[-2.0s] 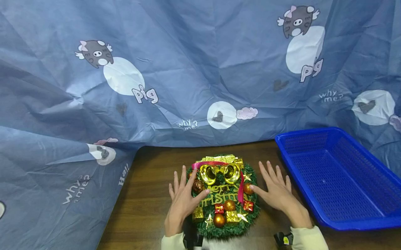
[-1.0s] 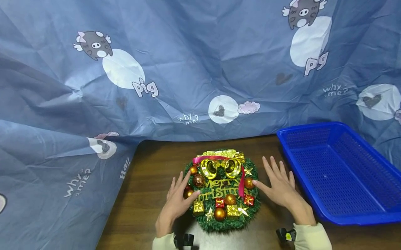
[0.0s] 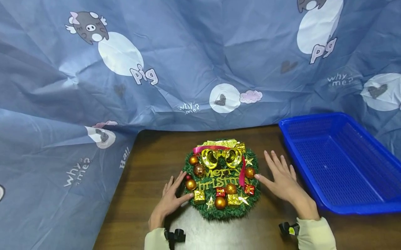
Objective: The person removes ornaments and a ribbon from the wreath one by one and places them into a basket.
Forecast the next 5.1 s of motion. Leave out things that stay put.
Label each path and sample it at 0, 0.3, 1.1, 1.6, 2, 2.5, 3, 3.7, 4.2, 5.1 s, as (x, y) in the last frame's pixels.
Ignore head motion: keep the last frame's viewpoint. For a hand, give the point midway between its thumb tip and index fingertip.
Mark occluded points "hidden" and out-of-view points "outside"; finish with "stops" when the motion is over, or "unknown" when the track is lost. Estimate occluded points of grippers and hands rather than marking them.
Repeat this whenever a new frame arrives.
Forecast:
glittery orange ball ornament: (249, 172) (249, 172) (249, 172) (251, 172) (253, 169) (265, 160) (284, 149) (311, 131) (323, 131) hidden
right hand: (255, 161) (251, 167) (243, 169) (243, 170) (247, 166) (257, 157) (274, 147) (301, 131) (311, 131) unknown

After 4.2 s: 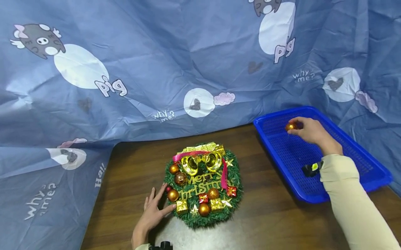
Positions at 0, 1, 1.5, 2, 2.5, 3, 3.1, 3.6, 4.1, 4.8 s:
glittery orange ball ornament: (292, 126) hidden hidden (288, 145) stops

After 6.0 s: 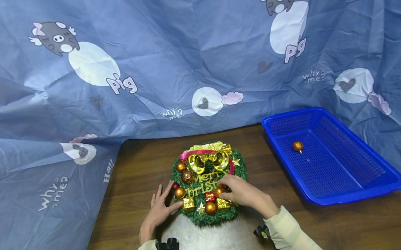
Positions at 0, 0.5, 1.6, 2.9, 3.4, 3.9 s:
glittery orange ball ornament: (219, 192) (219, 192) (220, 185) (240, 146) (262, 132) (286, 123)
right hand: (215, 188) (214, 188) (215, 181) (235, 144) (257, 131) (279, 121)

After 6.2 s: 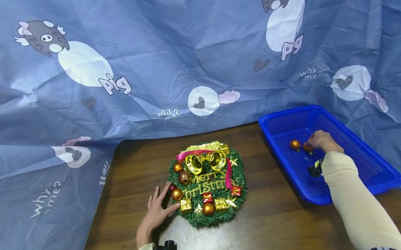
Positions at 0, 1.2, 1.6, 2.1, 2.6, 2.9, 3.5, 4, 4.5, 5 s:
right hand: (301, 143) (296, 129) (285, 123) (271, 120) (253, 125) (240, 132) (217, 156) (201, 186) (200, 206) (203, 206)

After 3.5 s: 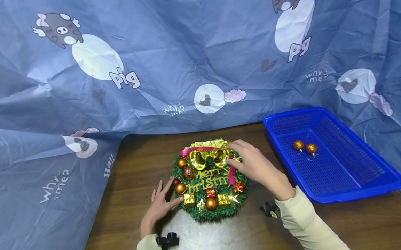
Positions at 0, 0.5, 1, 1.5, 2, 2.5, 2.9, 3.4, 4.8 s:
smooth orange ball ornament: (211, 203) (211, 203) (209, 205) hidden hidden hidden hidden (210, 190) (246, 147)
right hand: (222, 152) (206, 181) (203, 201) (206, 201) (207, 202) (207, 201) (205, 198) (207, 187) (240, 146)

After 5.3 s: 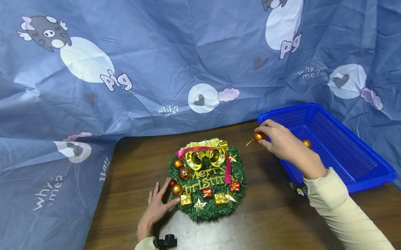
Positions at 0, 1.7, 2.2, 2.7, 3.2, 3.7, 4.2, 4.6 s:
smooth orange ball ornament: (258, 137) (296, 148) (295, 149) stops
right hand: (253, 135) (288, 146) unknown

